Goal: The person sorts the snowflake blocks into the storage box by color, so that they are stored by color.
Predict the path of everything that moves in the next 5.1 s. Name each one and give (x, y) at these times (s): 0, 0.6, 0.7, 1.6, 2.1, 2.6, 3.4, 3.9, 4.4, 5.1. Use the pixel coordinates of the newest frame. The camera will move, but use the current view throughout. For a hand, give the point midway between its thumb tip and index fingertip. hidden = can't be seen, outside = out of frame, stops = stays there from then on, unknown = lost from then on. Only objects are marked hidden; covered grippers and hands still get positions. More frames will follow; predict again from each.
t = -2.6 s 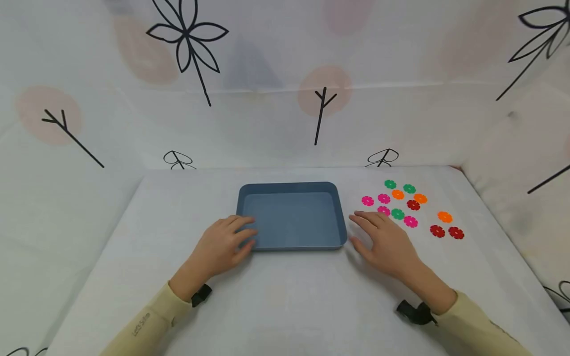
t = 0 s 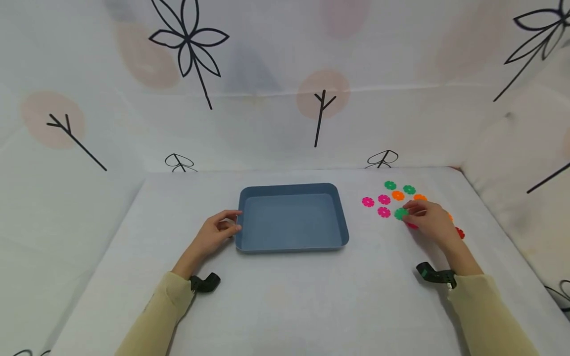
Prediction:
green snowflake block: (401, 214) (399, 215) (396, 214) (344, 201) (311, 202) (292, 202) (269, 205) (263, 209) stops
right hand: (412, 214) (412, 212) (409, 211) (356, 197) (321, 198) (301, 198) (277, 202) (271, 204) stops

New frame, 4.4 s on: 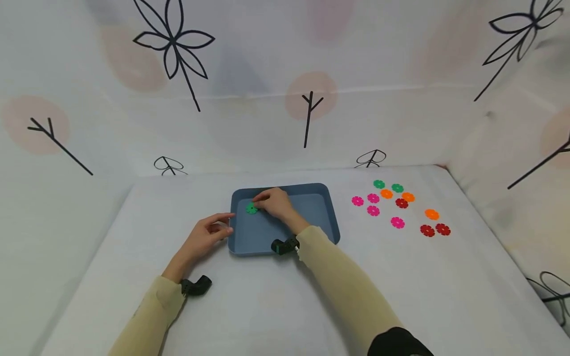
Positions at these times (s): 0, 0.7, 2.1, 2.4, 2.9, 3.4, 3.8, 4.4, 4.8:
right hand: (261, 204) (263, 203) (315, 182) (350, 177) (411, 182) (408, 184) stops

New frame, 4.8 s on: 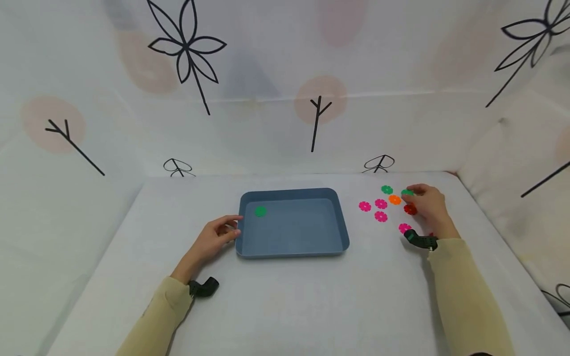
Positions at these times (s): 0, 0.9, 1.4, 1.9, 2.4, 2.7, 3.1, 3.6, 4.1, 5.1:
green snowflake block: (407, 193) (408, 195) (409, 188) (379, 181) (334, 193) (310, 203) (288, 212) (272, 218) (263, 223) (261, 223)
right hand: (416, 192) (422, 189) (425, 181) (395, 175) (346, 189) (320, 201) (296, 207) (282, 214) (270, 219) (269, 219)

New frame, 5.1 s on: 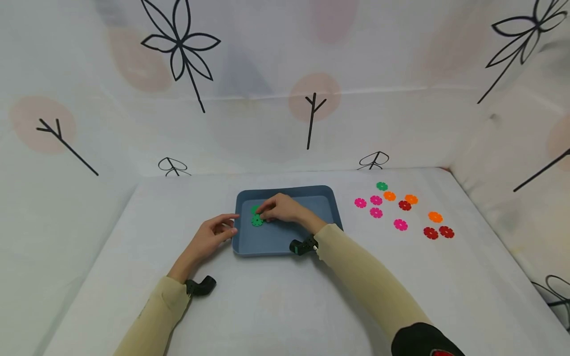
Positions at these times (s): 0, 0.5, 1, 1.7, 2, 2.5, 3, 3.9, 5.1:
right hand: (266, 216) (266, 215) (266, 214) (267, 212) (282, 200) (330, 177) (381, 179) (392, 186) (398, 183)

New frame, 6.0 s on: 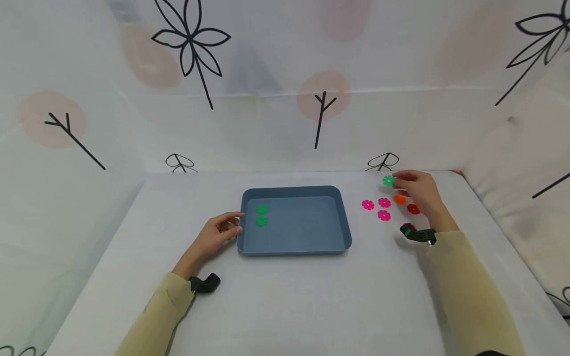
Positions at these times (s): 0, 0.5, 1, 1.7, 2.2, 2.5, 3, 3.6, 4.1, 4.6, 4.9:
green snowflake block: (389, 181) (370, 185) (343, 186) (308, 199) (291, 210) (282, 219) (270, 229) (265, 233) stops
right hand: (403, 176) (383, 180) (355, 182) (317, 196) (300, 206) (291, 214) (279, 225) (273, 229) stops

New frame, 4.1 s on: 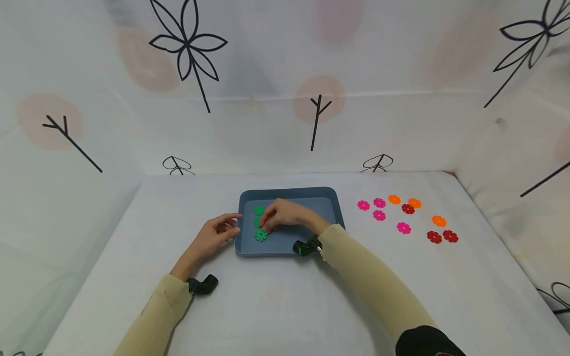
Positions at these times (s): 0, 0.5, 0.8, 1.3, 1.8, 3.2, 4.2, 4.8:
right hand: (270, 229) (269, 229) (269, 229) (279, 220) (318, 194) (404, 197) stops

